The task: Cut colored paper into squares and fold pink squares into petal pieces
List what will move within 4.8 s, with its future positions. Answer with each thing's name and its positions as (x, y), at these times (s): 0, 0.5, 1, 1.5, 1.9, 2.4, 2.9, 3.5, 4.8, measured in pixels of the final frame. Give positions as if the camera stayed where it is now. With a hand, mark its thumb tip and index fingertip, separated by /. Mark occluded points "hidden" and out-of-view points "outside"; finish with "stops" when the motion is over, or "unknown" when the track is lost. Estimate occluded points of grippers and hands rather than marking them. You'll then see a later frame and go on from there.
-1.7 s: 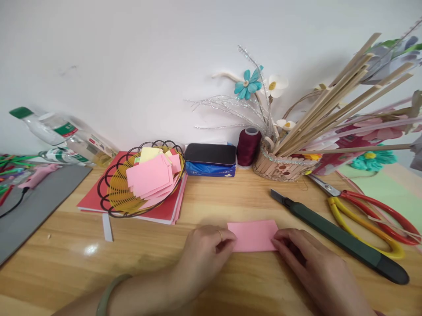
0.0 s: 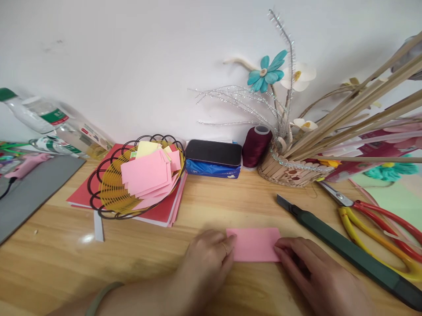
left hand: (231, 242)/(240, 245) (231, 243)/(240, 244) (231, 243)/(240, 245) (231, 243)/(240, 243) (231, 243)/(241, 244) (231, 244)/(234, 244) (229, 250)/(228, 250) (225, 255)/(242, 249) (245, 278)/(252, 259)
right hand: (280, 253)/(277, 250) (280, 249)/(277, 248) (279, 250)/(278, 247) (278, 250)/(276, 245) (277, 249)/(276, 244) (283, 253)/(278, 249) (294, 268)/(279, 248) (271, 274)/(272, 232) (278, 302)/(280, 249)

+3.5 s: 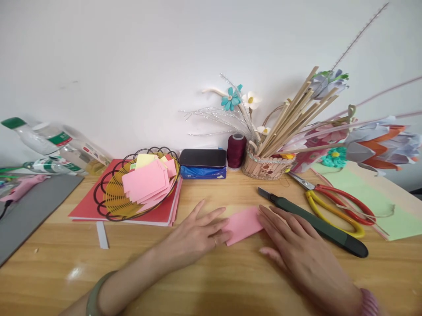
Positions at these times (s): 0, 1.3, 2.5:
pink paper sheet: (243, 225) (243, 225) (223, 216)
dark green utility knife: (313, 220) (313, 220) (292, 209)
left hand: (219, 240)/(233, 234) (237, 257)/(243, 242) (207, 237)/(224, 224)
right hand: (257, 249)/(255, 215) (265, 272)/(261, 227) (298, 232)/(297, 204)

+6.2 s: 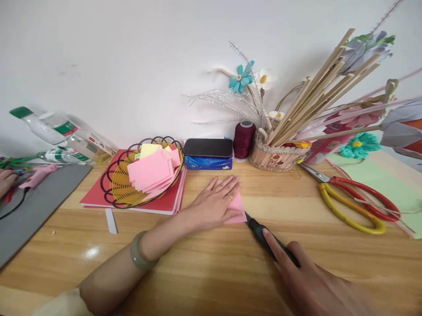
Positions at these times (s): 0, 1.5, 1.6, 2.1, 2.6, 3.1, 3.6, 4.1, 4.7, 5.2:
pink paper sheet: (235, 207) (234, 204) (235, 204) (235, 204) (234, 204) (234, 203) (232, 204) (245, 208) (253, 235) (249, 223)
pink paper piece: hidden hidden hidden hidden hidden hidden hidden hidden (152, 170) (154, 161)
dark green utility knife: (274, 246) (266, 221) (266, 221) (263, 214) (262, 207) (274, 192) (298, 201) stops
left hand: (242, 214)/(241, 184) (244, 215)/(233, 178) (243, 214)/(232, 178) unknown
right hand: (317, 287)/(266, 233) (302, 244)/(259, 212) (301, 244)/(259, 212) (289, 232)/(256, 205) (280, 221)/(253, 197) (289, 205)/(267, 184) (267, 213)/(261, 189) (257, 205)/(254, 208) (280, 243)/(269, 239) (270, 236)/(263, 234)

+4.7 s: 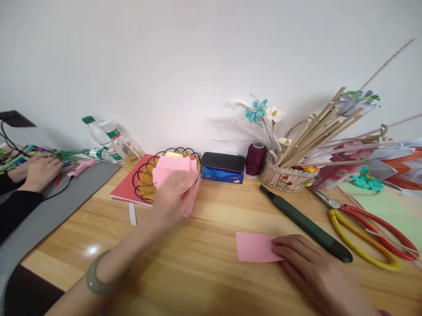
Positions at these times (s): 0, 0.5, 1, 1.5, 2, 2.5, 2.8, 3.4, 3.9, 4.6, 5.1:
pink paper sheet: (258, 248) (255, 236) (259, 236) (259, 236) (259, 238) (257, 238) (258, 238) (257, 239) (258, 237) (259, 238) (260, 246)
left hand: (195, 186)/(197, 177) (242, 242)/(243, 245) (237, 229)/(239, 231) (236, 228)/(238, 229) (233, 235)/(235, 237) (233, 230)/(236, 236) (233, 230)/(235, 237) (232, 233)/(233, 235) (240, 230)/(236, 235) (247, 235)/(238, 235) (254, 253)/(258, 249)
right hand: (284, 258)/(274, 254) (275, 250)/(269, 249) (274, 240)/(275, 234) (277, 239)/(278, 231) (279, 236)/(280, 235) (279, 245)/(282, 250) (280, 246)/(281, 250) (279, 244)/(281, 249) (278, 240)/(280, 247) (294, 273)/(270, 244) (286, 264)/(266, 237)

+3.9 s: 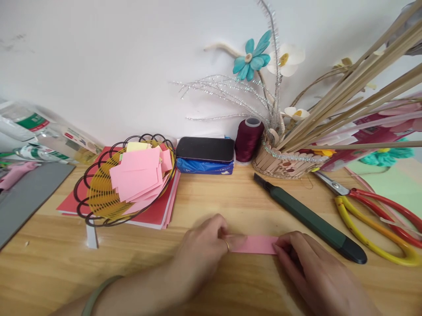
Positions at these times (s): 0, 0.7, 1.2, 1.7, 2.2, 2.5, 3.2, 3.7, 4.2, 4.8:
pink paper sheet: (253, 244) (254, 245) (256, 256) (257, 257) (256, 256) (255, 256) (255, 253) (250, 268) (252, 253) (252, 247)
left hand: (231, 236)/(227, 242) (240, 242)/(229, 241) (250, 272)/(254, 258) (246, 277)/(253, 260) (243, 283)/(249, 270) (249, 270)/(254, 268) (237, 291)/(250, 283) (232, 297)/(244, 287) (235, 303)/(248, 291) (246, 285)/(254, 274)
right hand: (279, 248)/(281, 254) (299, 288)/(268, 254) (289, 277)/(263, 243) (281, 275)/(263, 247) (272, 268)/(265, 227) (270, 279)/(262, 227) (270, 276)/(262, 227) (271, 309)/(255, 260) (277, 314)/(260, 265) (272, 270)/(258, 235)

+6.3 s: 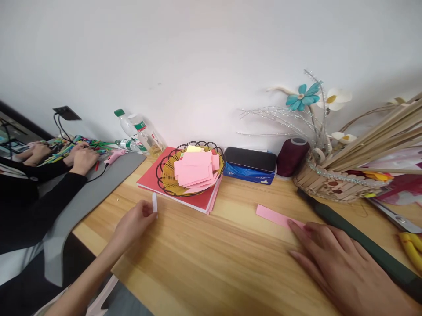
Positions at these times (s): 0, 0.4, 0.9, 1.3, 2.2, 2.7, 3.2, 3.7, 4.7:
pink paper sheet: (280, 219) (282, 223) (272, 228) stops
folded white paper strip: (155, 204) (152, 220) (306, 221) (303, 232) (298, 228) (298, 226) (292, 226) (293, 221) (289, 223)
left hand: (158, 210)/(153, 210) (152, 224)/(147, 224) (293, 248)/(300, 250) (307, 246)/(300, 236) (296, 231)/(280, 217) (288, 226)/(284, 215) (288, 210)/(277, 216) (285, 208)/(276, 204) (273, 219)/(281, 210)
right hand: (295, 257)/(290, 225) (295, 254)/(293, 226) (303, 234)/(287, 227) (305, 235)/(299, 217) (327, 229)/(314, 226) (325, 229)/(314, 217) (308, 241)/(303, 222) (310, 242)/(301, 223) (320, 250)/(305, 247)

